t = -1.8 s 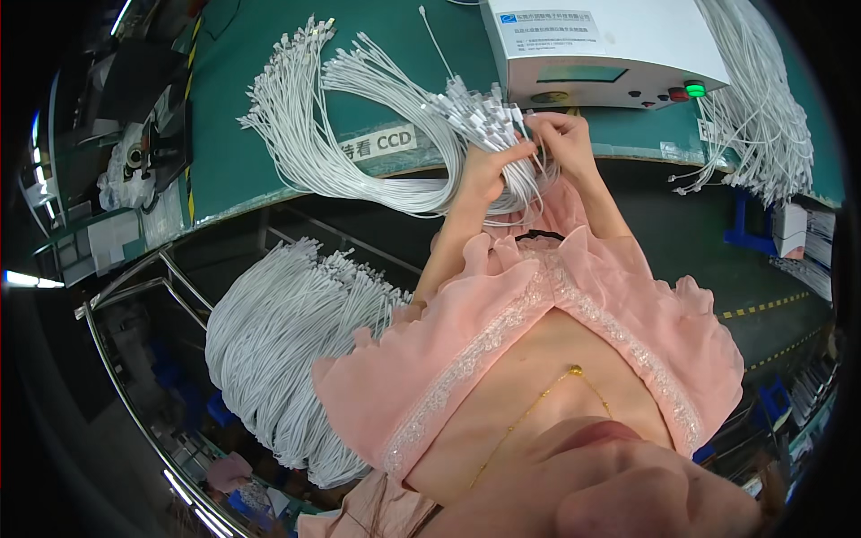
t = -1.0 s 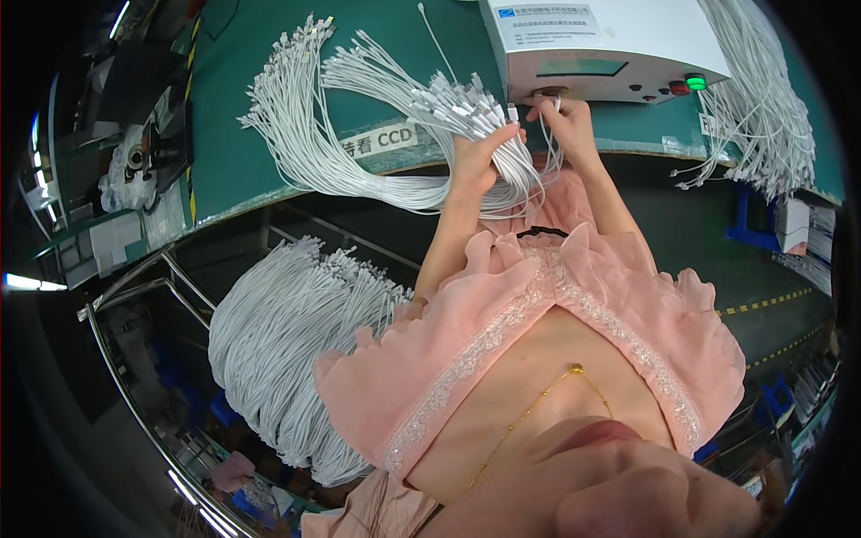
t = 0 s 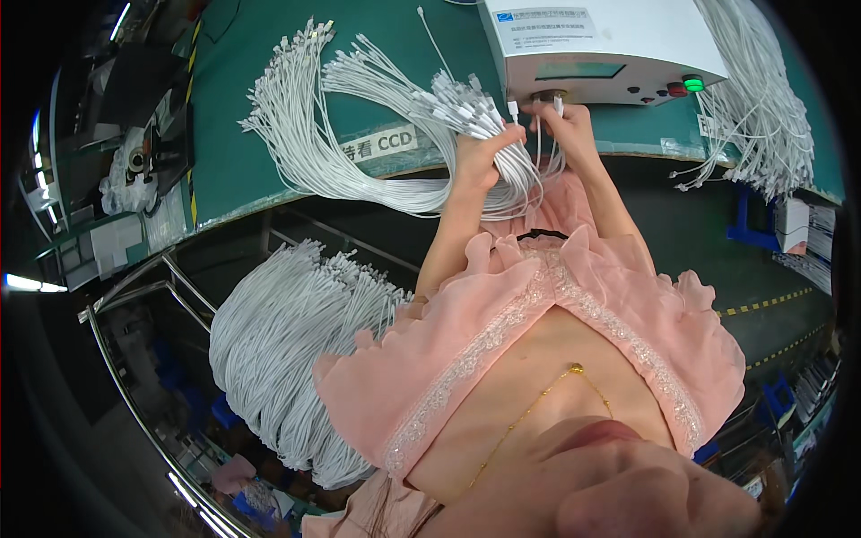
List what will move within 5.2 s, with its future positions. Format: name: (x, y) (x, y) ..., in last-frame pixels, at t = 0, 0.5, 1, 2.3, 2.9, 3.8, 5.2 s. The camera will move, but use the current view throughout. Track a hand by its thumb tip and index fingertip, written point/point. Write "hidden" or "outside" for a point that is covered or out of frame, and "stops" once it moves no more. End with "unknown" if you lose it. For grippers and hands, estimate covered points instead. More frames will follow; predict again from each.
bundle of white USB cables: (474, 118) (485, 118) (487, 122) (468, 121) (442, 131) (444, 128) (449, 127)
left hand: (518, 134)/(508, 119) (527, 136)/(521, 120) (534, 141)/(524, 122) (512, 136)/(504, 124) (492, 133)/(482, 121) (499, 137)/(486, 122) (499, 139)/(493, 123)
right hand: (539, 109)/(528, 113) (540, 117)/(536, 120) (534, 127)/(527, 127) (611, 41)/(619, 22) (562, 79)/(554, 65) (515, 133)/(506, 119) (517, 134)/(510, 123)

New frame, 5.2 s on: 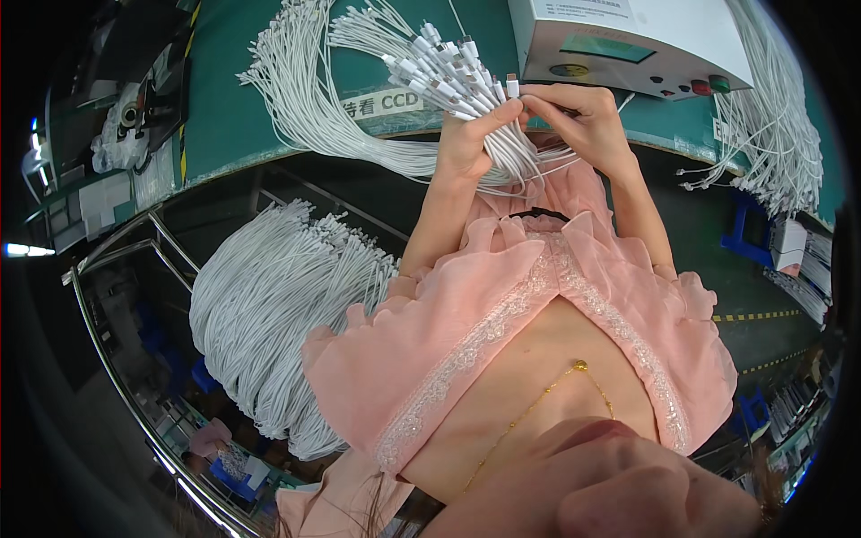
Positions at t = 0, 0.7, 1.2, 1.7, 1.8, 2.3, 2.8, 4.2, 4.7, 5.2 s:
bundle of white USB cables: (460, 89) (464, 90) (465, 87) (480, 91) (479, 98) (481, 78) (493, 80) (483, 82) (478, 76) (497, 79)
left hand: (512, 107)/(507, 90) (517, 111)/(514, 91) (518, 104)/(508, 91) (530, 98)/(523, 91) (516, 84)/(516, 86) (523, 91)/(514, 82) (541, 104)/(530, 90) (527, 100)/(517, 83) (519, 85)/(509, 72) (540, 103)/(531, 87)
right hand: (532, 103)/(525, 91) (530, 101)/(521, 97) (651, 0)/outside (558, 97)/(549, 95) (562, 94)/(551, 94) (561, 80)/(551, 83) (552, 90)/(543, 91) (556, 94)/(550, 89) (561, 81)/(551, 80) (551, 90)/(543, 90)

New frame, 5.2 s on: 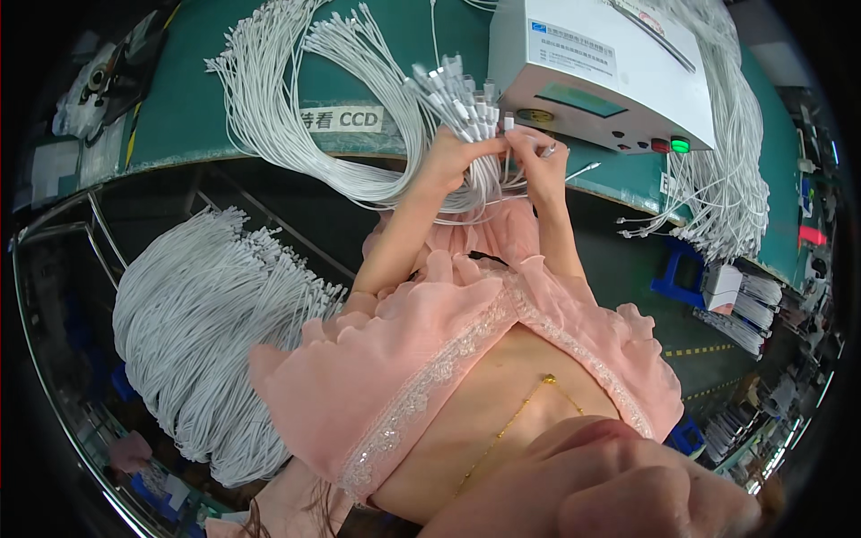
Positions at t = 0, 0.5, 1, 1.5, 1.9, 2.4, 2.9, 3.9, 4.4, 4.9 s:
left hand: (502, 144)/(495, 126) (488, 131)/(481, 120) (503, 151)/(495, 122) (493, 137)/(483, 120) (501, 149)/(494, 124) (488, 144)/(483, 129) (496, 144)/(487, 125) (496, 141)/(490, 129) (485, 133)/(484, 122) (493, 139)/(487, 119)
right hand: (514, 133)/(506, 131) (527, 123)/(523, 128) (514, 138)/(507, 137) (528, 124)/(530, 134) (512, 133)/(505, 133) (528, 123)/(525, 128) (515, 134)/(507, 139) (516, 133)/(506, 133) (528, 124)/(522, 127) (520, 126)/(514, 126)

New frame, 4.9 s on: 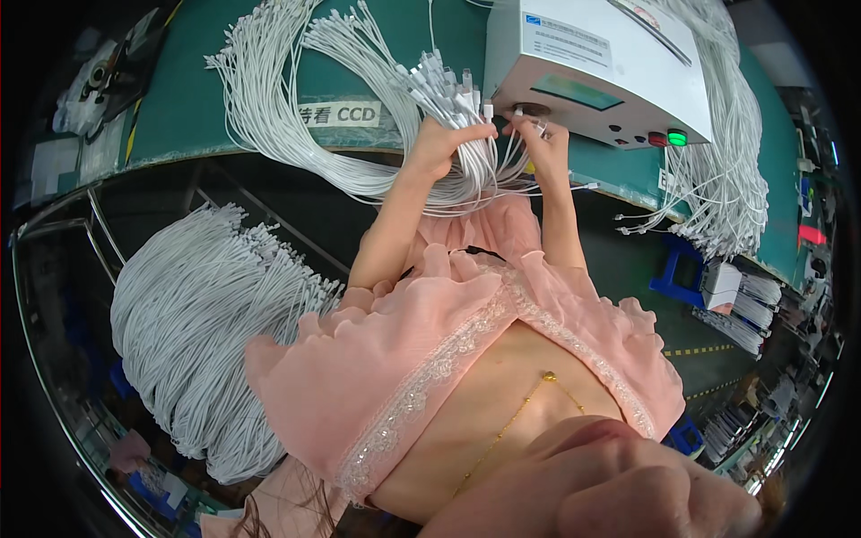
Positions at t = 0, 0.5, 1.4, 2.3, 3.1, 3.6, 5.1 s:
bundle of white USB cables: (448, 105) (446, 103) (454, 103) (446, 106) (444, 108) (430, 111) (434, 93)
left hand: (490, 132)/(484, 113) (483, 124)/(481, 108) (490, 131)/(487, 117) (491, 136)/(483, 115) (489, 132)/(478, 120) (479, 126)/(469, 117) (464, 108)/(460, 95)
right hand: (516, 120)/(511, 120) (519, 117)/(515, 121) (525, 120)/(524, 132) (522, 125)/(515, 127) (523, 125)/(520, 129) (753, 412)/(719, 376) (522, 125)/(509, 128)

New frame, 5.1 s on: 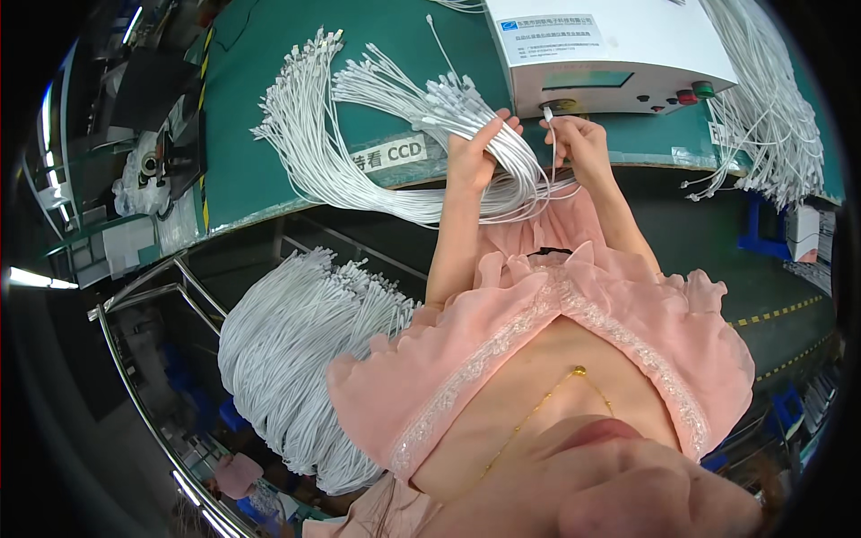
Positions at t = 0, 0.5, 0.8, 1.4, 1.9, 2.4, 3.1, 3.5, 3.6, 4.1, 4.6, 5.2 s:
bundle of white USB cables: (464, 114) (466, 118) (489, 131) (468, 129) (486, 130) (472, 123) (484, 126) (473, 122) (467, 123) (485, 124) (468, 122) (479, 120)
left hand: (496, 122)/(490, 108) (503, 128)/(494, 115) (530, 148)/(516, 118) (515, 138)/(500, 127) (534, 146)/(519, 127) (519, 136)/(506, 122) (531, 145)/(515, 130) (519, 141)/(508, 126) (516, 138)/(504, 124) (531, 144)/(521, 131) (516, 138)/(506, 125) (524, 145)/(518, 128)
right hand: (556, 121)/(546, 126) (551, 111)/(541, 117) (536, 133)/(530, 131) (553, 115)/(550, 121) (538, 130)/(531, 132) (552, 119)/(556, 133) (537, 132)/(530, 133) (551, 113)/(545, 117) (552, 112)/(545, 116) (543, 128)/(536, 131) (553, 111)/(547, 117) (552, 120)/(546, 124)

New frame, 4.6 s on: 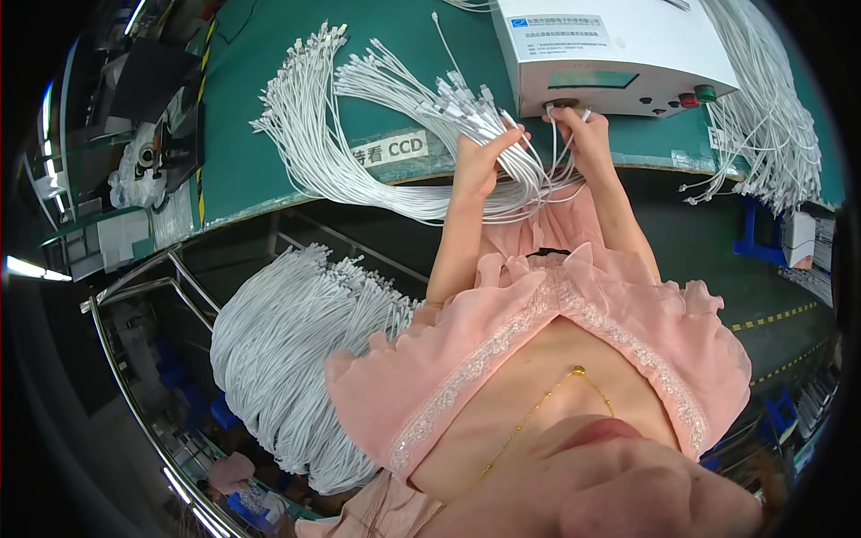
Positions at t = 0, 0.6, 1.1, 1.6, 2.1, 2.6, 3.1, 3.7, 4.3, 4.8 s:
bundle of white USB cables: (471, 118) (482, 117) (479, 116) (488, 123) (473, 121) (480, 119) (476, 119) (477, 118) (483, 118) (471, 117)
left hand: (519, 136)/(509, 122) (526, 142)/(521, 126) (520, 138)/(514, 122) (534, 146)/(525, 132) (523, 138)/(510, 128) (523, 136)/(517, 125) (525, 139)/(514, 126) (527, 138)/(519, 127) (530, 143)/(522, 132) (521, 136)/(511, 128)

